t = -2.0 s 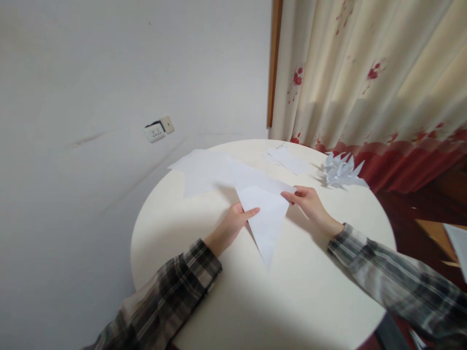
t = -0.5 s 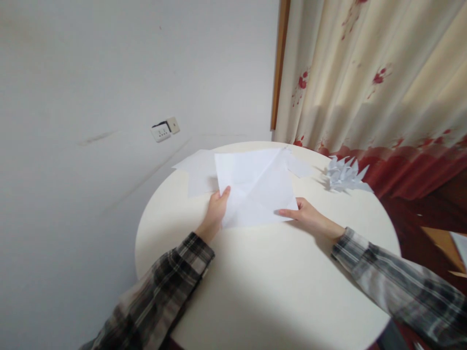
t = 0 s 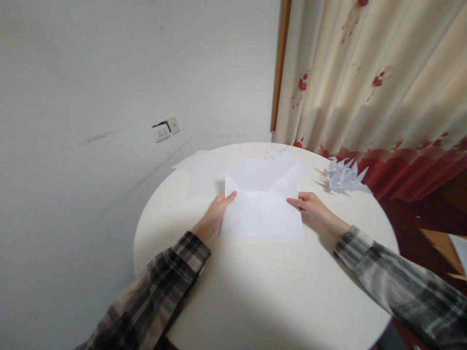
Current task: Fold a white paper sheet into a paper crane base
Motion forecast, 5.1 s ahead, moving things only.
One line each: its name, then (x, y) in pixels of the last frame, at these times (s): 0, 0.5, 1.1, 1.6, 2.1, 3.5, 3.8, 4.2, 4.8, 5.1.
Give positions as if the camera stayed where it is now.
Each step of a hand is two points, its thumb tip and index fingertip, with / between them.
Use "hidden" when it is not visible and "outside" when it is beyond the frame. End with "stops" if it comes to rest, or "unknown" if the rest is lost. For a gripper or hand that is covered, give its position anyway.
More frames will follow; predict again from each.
white paper sheet: (263, 199) (252, 188) (268, 188) (270, 205) (268, 197) (266, 188) (255, 201) (263, 215) (268, 225) (266, 223)
right hand: (287, 201)/(290, 206) (295, 190)/(290, 190) (286, 200)/(286, 184) (290, 197)/(289, 194) (289, 191)/(297, 177) (293, 189)/(293, 192) (278, 204)/(279, 210) (273, 205)/(272, 211) (278, 205)/(275, 204) (280, 201)/(275, 204)

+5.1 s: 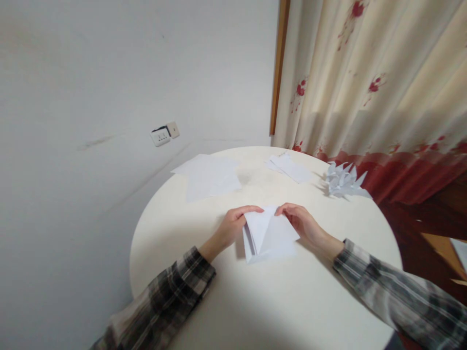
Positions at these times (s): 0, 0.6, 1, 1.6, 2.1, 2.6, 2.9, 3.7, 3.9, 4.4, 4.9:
white paper sheet: (270, 234) (269, 219) (268, 224) (263, 236) (261, 232) (259, 231) (259, 232) (259, 232) (260, 233) (269, 219) (271, 222)
left hand: (250, 217)/(262, 215) (249, 206)/(254, 217) (248, 207)/(250, 209) (265, 219)/(262, 220) (261, 214)/(260, 216) (259, 213)/(255, 218) (259, 213)/(256, 218) (260, 213)/(256, 218) (259, 212)/(256, 217) (258, 208)/(256, 207) (254, 206)/(252, 205)
right hand: (283, 212)/(279, 215) (279, 217)/(281, 212) (277, 221)/(278, 217) (270, 231)/(271, 222) (276, 214)/(276, 217) (276, 215)/(272, 216) (276, 214)/(271, 215) (276, 215)/(271, 216) (277, 213)/(272, 215) (289, 212)/(281, 209) (291, 211)/(283, 208)

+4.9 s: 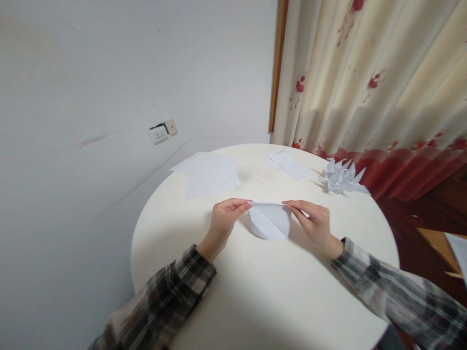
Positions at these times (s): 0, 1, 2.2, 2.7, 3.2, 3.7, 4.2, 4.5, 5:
white paper sheet: (269, 221) (270, 238) (269, 232) (267, 223) (266, 218) (263, 221) (267, 225) (268, 243) (273, 247)
left hand: (252, 205)/(249, 204) (253, 218)/(257, 213) (256, 234)/(265, 231) (264, 248)/(268, 231) (264, 241)/(268, 229) (251, 212)/(252, 217) (248, 217)/(246, 227) (254, 229)/(260, 215) (262, 241)/(271, 228)
right hand: (289, 209)/(281, 207) (276, 218)/(280, 224) (284, 222)/(284, 224) (283, 228)/(282, 222) (286, 221)/(284, 214) (282, 225)/(287, 228) (285, 222)/(289, 225) (286, 229)/(288, 234) (285, 225)/(286, 227)

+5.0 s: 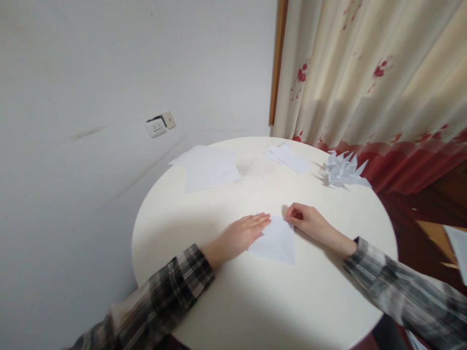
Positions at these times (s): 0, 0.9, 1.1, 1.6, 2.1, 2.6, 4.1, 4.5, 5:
white paper sheet: (274, 240) (264, 226) (265, 226) (265, 226) (265, 227) (283, 242) (270, 235) stops
left hand: (263, 235)/(272, 222) (258, 210)/(258, 214) (259, 210)/(257, 213) (258, 210)/(256, 213) (258, 211)/(256, 215) (271, 237)/(265, 235) (257, 214)/(258, 213) stops
right hand: (286, 219)/(288, 221) (285, 212)/(288, 202) (286, 212)/(288, 202) (286, 212)/(289, 202) (286, 213)/(290, 202) (286, 211)/(291, 202) (278, 214)/(278, 212) stops

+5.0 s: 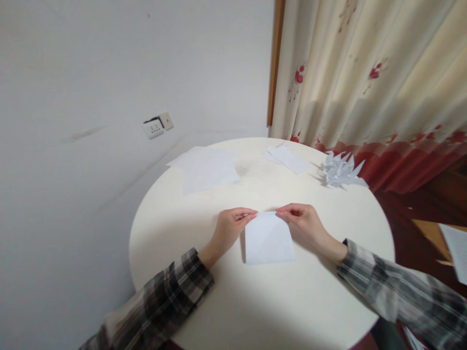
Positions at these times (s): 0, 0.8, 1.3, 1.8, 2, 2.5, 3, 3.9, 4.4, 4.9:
white paper sheet: (269, 237) (265, 228) (265, 228) (264, 231) (264, 234) (265, 233) (264, 231) (265, 233) stops
left hand: (255, 216)/(257, 216) (252, 213)/(253, 215) (251, 213)/(263, 209) (255, 218)/(268, 219) (258, 219)/(266, 219) (266, 230)/(268, 221) (270, 244)/(271, 220) (270, 251)/(268, 229) (272, 254)/(271, 220) (254, 258)/(268, 221)
right hand: (278, 214)/(276, 215) (272, 209)/(272, 211) (270, 210)/(271, 209) (270, 210)/(269, 208) (271, 215)/(264, 217) (267, 221)/(265, 216) (267, 241)/(266, 217) (270, 250)/(266, 219) (272, 254)/(263, 216) (273, 252)/(262, 217)

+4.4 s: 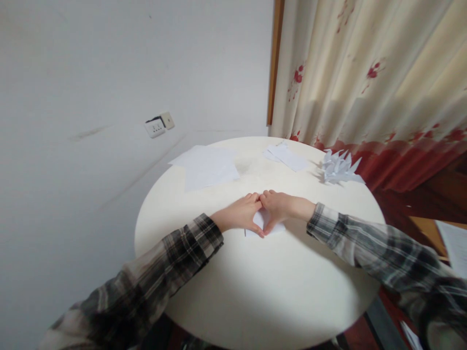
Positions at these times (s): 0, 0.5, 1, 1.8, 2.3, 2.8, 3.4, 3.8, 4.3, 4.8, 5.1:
white paper sheet: (261, 221) (259, 222) (258, 222) (258, 222) (255, 210) (261, 210) (261, 209) (266, 204) (270, 207) (264, 214) (264, 216)
left hand: (266, 237)/(266, 209) (249, 241)/(263, 210) (246, 242)/(263, 211) (243, 241)/(261, 210) (239, 213)/(247, 199) (256, 217)/(263, 206) (259, 223)/(258, 205) (264, 221)/(262, 213) (260, 210)/(265, 195) (247, 210)/(259, 196) (246, 212)/(257, 198)
right hand: (265, 237)/(259, 206) (267, 236)/(258, 206) (273, 236)/(258, 210) (278, 236)/(257, 210) (265, 229)/(268, 209) (264, 217)/(269, 217) (264, 214)/(268, 213) (269, 204)/(271, 206) (274, 192)/(277, 205) (280, 188)/(281, 202) (280, 188)/(281, 201)

